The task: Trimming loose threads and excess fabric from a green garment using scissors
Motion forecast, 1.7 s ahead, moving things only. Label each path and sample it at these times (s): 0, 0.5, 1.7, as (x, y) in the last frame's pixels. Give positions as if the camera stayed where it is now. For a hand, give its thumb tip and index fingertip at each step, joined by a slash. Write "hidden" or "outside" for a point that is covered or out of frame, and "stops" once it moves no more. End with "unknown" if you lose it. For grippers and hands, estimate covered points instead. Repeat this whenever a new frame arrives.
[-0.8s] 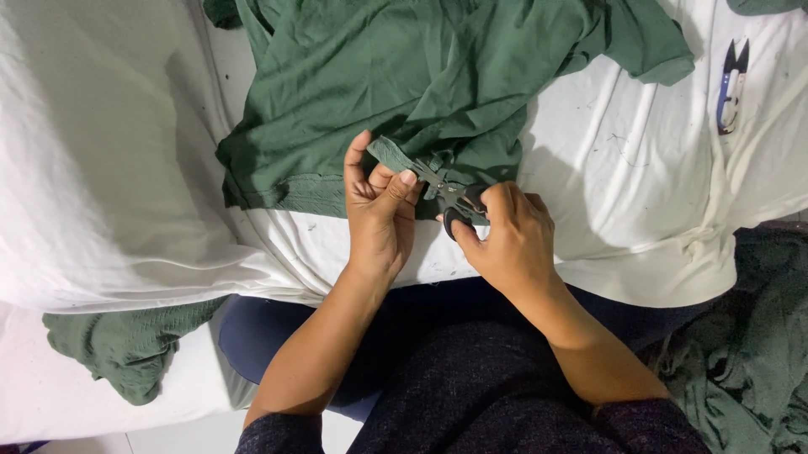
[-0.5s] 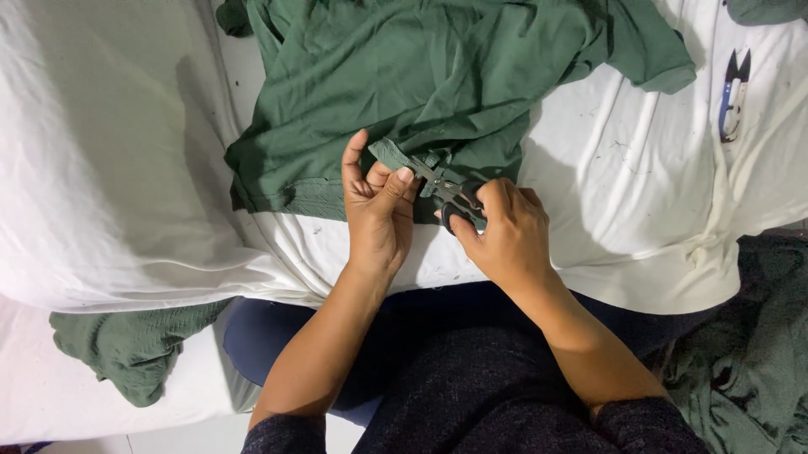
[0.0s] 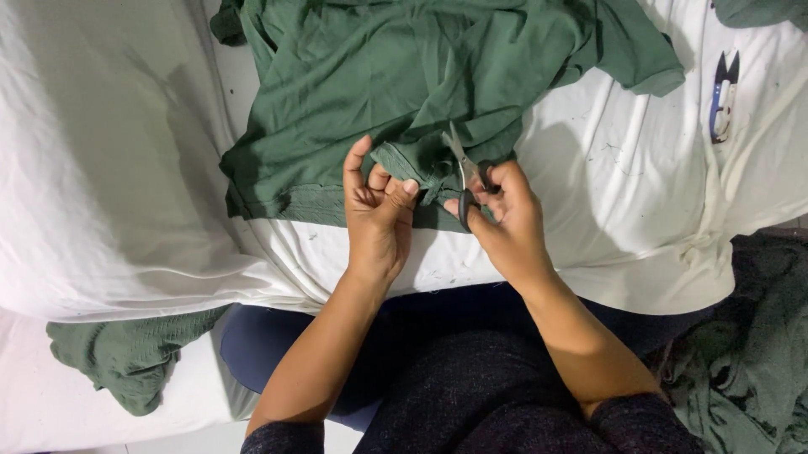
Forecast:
black-handled scissors: (466, 173) (457, 174) (452, 203)
left hand: (411, 184)/(366, 145) (416, 179)/(388, 144) (418, 189)/(383, 146)
right hand: (448, 200)/(476, 190) (439, 195)/(465, 183) (455, 219)/(482, 208)

